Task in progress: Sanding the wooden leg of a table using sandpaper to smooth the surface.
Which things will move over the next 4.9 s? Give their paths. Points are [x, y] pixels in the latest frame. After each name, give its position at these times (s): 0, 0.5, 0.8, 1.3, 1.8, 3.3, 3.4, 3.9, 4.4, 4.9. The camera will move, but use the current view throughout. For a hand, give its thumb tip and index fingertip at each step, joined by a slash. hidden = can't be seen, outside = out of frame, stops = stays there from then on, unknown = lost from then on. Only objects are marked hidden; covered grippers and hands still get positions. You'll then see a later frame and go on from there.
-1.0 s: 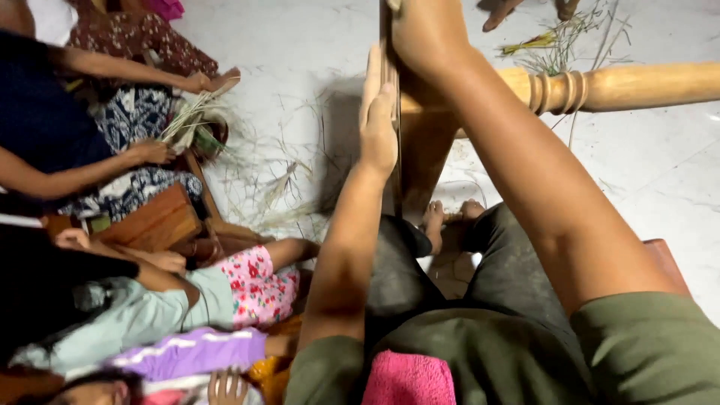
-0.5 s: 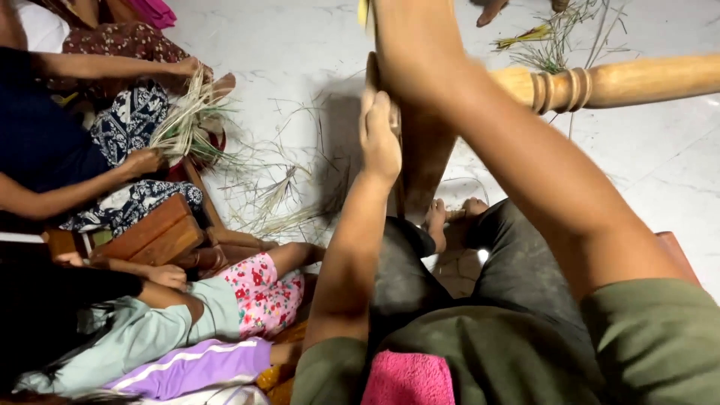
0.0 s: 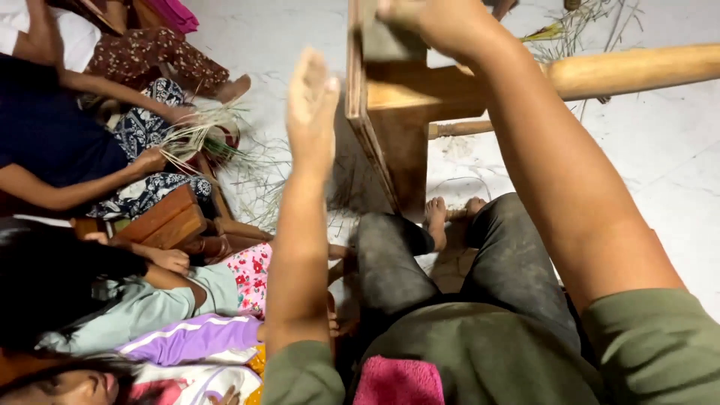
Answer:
folded sandpaper: [390, 34] [363, 37] [383, 7] [380, 6] outside [385, 136] [381, 165] [393, 176] [357, 187] [470, 166]
wooden table with turned legs: [399, 118] [405, 119] [408, 121] [409, 118] [413, 117] [411, 126] [405, 122] [405, 124] [408, 126] [408, 136]
left hand: [343, 78]/[311, 47] [375, 48]/[348, 21] outside [376, 17]/[374, 20] outside/[368, 4] [369, 132]/[369, 140] [364, 153]/[379, 155] [365, 168]/[358, 161] [367, 181]/[358, 185] [355, 107]/[327, 84]
right hand: [376, 21]/[406, 17] [478, 62]/[480, 60] [486, 58]/[493, 61] [489, 55]/[494, 62] [495, 53]/[500, 67] [489, 53]/[509, 65] [489, 53]/[501, 61] [489, 52]/[502, 61] [494, 70]/[503, 69] [464, 167]/[463, 159]

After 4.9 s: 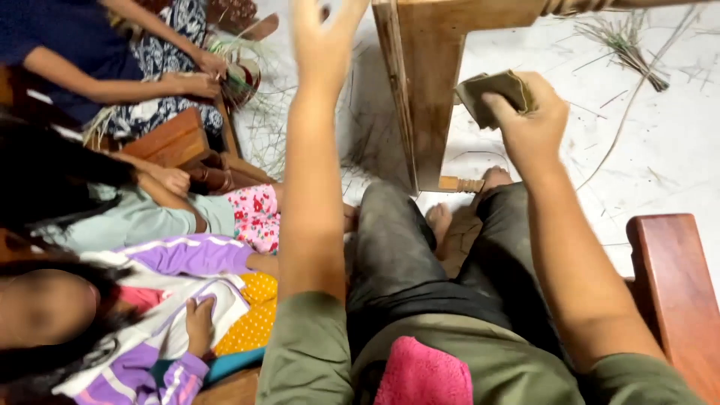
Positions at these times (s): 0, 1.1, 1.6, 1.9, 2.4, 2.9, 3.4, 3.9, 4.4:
folded sandpaper: [493, 97] [430, 100] [434, 117] [429, 88] [428, 94] [416, 99] [413, 71] [408, 92] [432, 71]
wooden table with turned legs: [428, 51] outside outside outside outside [430, 10] [437, 9] stops
right hand: [486, 98]/[487, 86] [434, 97]/[425, 75] [427, 115]/[426, 104] [432, 87]/[423, 71] [423, 84]/[429, 102] [409, 84]/[411, 107] [399, 81]/[401, 94] [394, 79]/[408, 106] [421, 71]/[423, 71]

